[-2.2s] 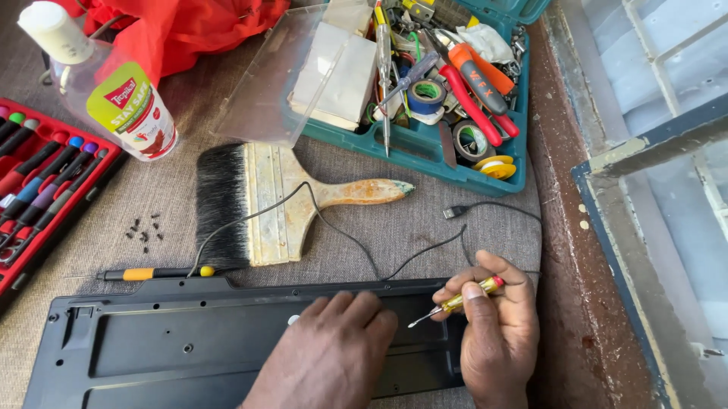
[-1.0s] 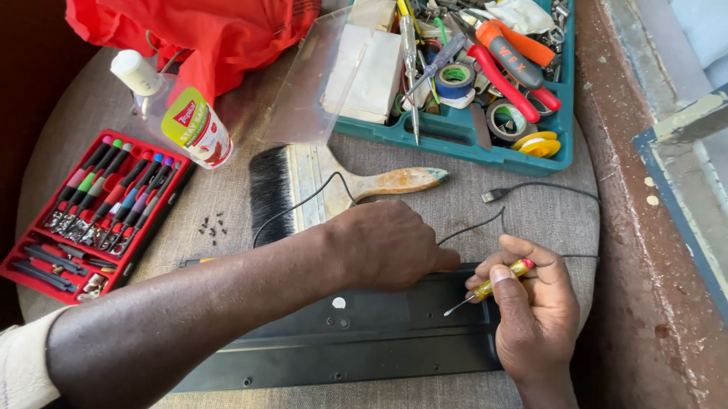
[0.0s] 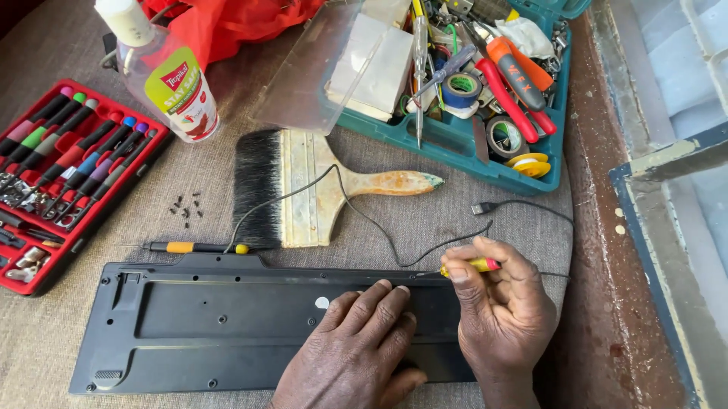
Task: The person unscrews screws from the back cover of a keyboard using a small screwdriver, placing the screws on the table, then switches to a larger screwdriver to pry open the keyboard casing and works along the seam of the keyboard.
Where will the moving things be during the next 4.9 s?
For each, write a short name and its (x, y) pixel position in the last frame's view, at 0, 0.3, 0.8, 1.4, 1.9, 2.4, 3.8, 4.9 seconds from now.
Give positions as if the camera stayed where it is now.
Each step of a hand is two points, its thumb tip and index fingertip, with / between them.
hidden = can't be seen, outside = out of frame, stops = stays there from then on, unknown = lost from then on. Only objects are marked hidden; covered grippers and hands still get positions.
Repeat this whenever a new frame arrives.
yellow screwdriver with red cap: (457, 269) (452, 269) (446, 273) (436, 269) (447, 272) (449, 269) (441, 272) (471, 274)
right hand: (458, 266)/(481, 245) (453, 267)/(476, 244) (445, 271)/(467, 248) (442, 273)/(444, 236) (467, 278)/(457, 246) (468, 273)/(467, 239) (450, 274)/(454, 221) (450, 267)/(444, 251)

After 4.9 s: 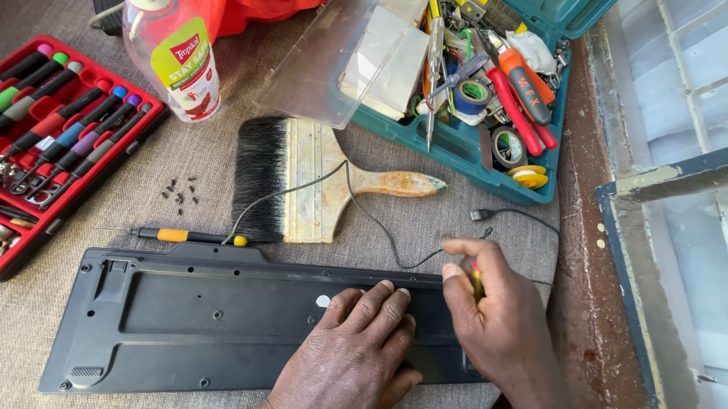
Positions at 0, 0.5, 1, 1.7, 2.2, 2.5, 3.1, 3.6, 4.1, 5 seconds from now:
yellow screwdriver with red cap: (474, 279) (427, 284) (364, 262) (353, 269) (346, 268) (353, 265) (361, 265) (369, 278) (367, 302) (405, 314)
left hand: (419, 377)/(410, 322) (418, 387)/(413, 324) (398, 349)/(417, 319) (396, 349)/(415, 310) (395, 339)/(404, 301) (381, 315)/(390, 281) (386, 306)/(392, 282) (391, 293)/(398, 272) (384, 312)/(401, 287) (406, 325)/(411, 299)
right hand: (455, 271)/(447, 255) (430, 258)/(423, 236) (356, 261)/(360, 244) (342, 267)/(363, 258) (325, 262)/(358, 259) (341, 253)/(377, 258) (346, 252)/(364, 244) (360, 263)/(398, 284) (367, 283)/(376, 268) (417, 318)/(409, 295)

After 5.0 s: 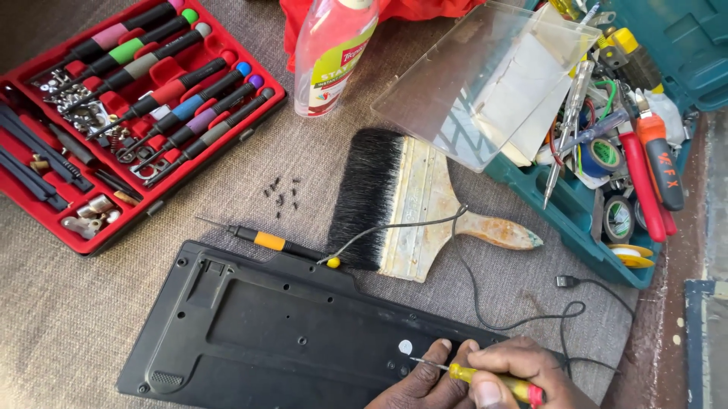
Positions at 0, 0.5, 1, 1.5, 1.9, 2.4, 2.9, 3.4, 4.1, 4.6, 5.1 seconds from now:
yellow screwdriver with red cap: (475, 376) (505, 404) outside (450, 405) (451, 404) (452, 400) (452, 400) (445, 397) (438, 396) (428, 395) (417, 394)
left hand: (479, 392)/(495, 369) outside/(504, 382) outside/(378, 396) outside/(381, 387) outside/(380, 385) outside/(380, 385) outside/(381, 388) outside/(379, 386) outside/(379, 381) outside/(380, 387) outside/(378, 387)
right hand: (490, 386)/(482, 355) outside/(502, 396) outside/(475, 398) outside/(451, 389) outside/(451, 388) outside/(456, 384) outside/(436, 394) (437, 382)/outside (424, 394)/outside outside/(444, 405) outside/(424, 392)

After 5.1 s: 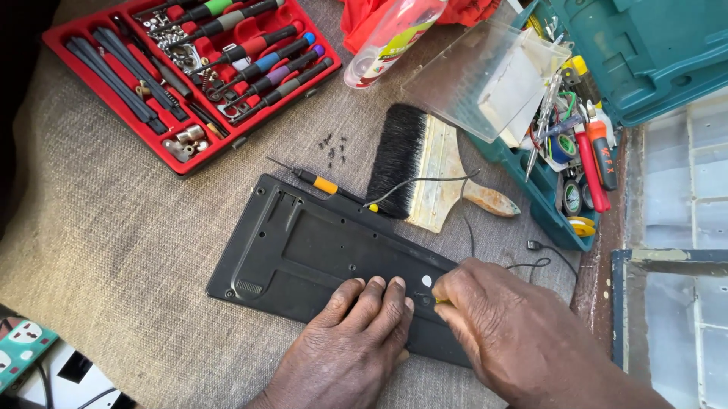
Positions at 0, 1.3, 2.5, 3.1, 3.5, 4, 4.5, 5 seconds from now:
yellow screwdriver with red cap: (441, 302) (455, 302) (502, 322) (515, 330) (512, 338) (486, 328) (515, 312) (516, 293)
left hand: (406, 345)/(409, 299) (411, 357)/(410, 303) (426, 298)/(414, 310) (430, 289)/(406, 290) (427, 291)/(408, 291) (363, 156)/(336, 158) (294, 230)/(227, 220) (300, 278)/(227, 274)
right hand: (444, 312)/(445, 301) (458, 297)/(459, 276) (503, 328)/(506, 292) (525, 333)/(525, 319) (518, 335)/(519, 326) (493, 327)/(494, 313) (511, 315)/(507, 303) (518, 301)/(512, 288)

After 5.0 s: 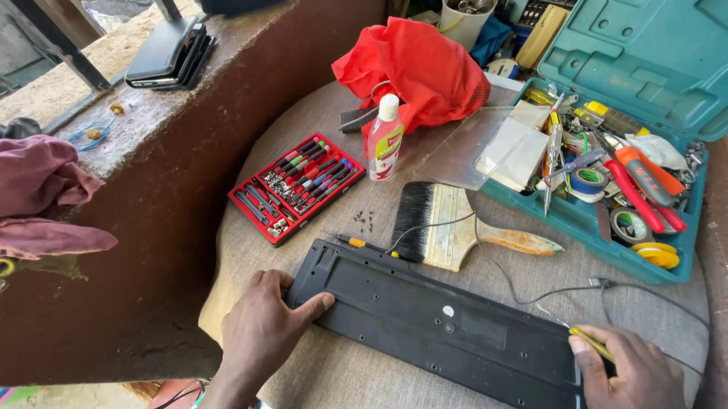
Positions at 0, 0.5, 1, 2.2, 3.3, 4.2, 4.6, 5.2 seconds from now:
black keyboard with USB cable: (433, 323) (421, 334) (415, 322) (455, 267) (440, 346) (438, 334) (441, 323) (441, 316)
yellow screwdriver with red cap: (579, 334) (568, 345) (515, 335) (514, 373) (468, 404) (473, 383) (496, 380) (502, 379)
left hand: (329, 297)/(291, 297) (304, 279)/(279, 270) (314, 227)/(294, 217) (426, 274)/(438, 207) (461, 315)/(475, 314) (426, 327)/(441, 308) (353, 367)/(359, 348) (419, 377)/(426, 352)
right hand: (578, 340)/(578, 330) (564, 353)/(551, 343) (515, 344)/(509, 343) (519, 398)/(499, 377) outside (469, 393)/(466, 392) (511, 396)/(499, 366) (512, 381)/(511, 368)

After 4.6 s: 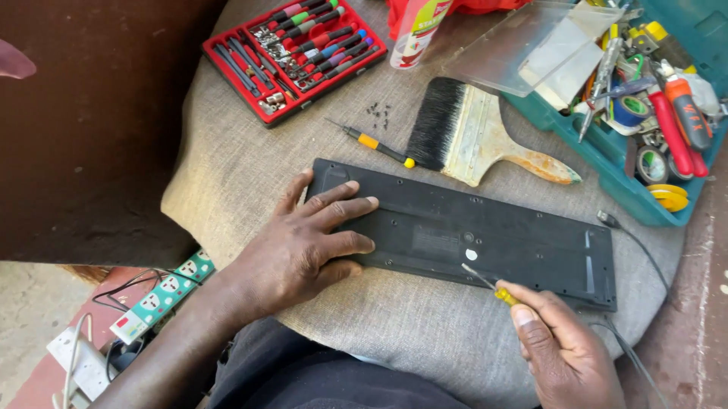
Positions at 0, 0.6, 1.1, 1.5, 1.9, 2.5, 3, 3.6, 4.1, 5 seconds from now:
yellow screwdriver with red cap: (504, 295) (525, 295) (513, 287) (508, 290) (505, 280) (505, 276) (511, 280) (513, 281) (514, 283) (584, 196)
left hand: (360, 271)/(368, 252) (431, 286)/(443, 263) (437, 279)/(456, 262) (437, 279)/(452, 263) (436, 276)/(452, 261) (437, 277)/(451, 260) (440, 277)/(455, 259) (441, 279)/(459, 260) (440, 279)/(461, 259) (452, 284)/(465, 259)
right hand: (520, 311)/(506, 282) (542, 298)/(533, 286) (522, 289)/(519, 277) (514, 295)/(515, 279) (503, 273)/(521, 284) (502, 279)/(526, 295) (507, 287)/(511, 273) (515, 291)/(523, 281) (517, 285)/(524, 291) (584, 204)/(569, 192)

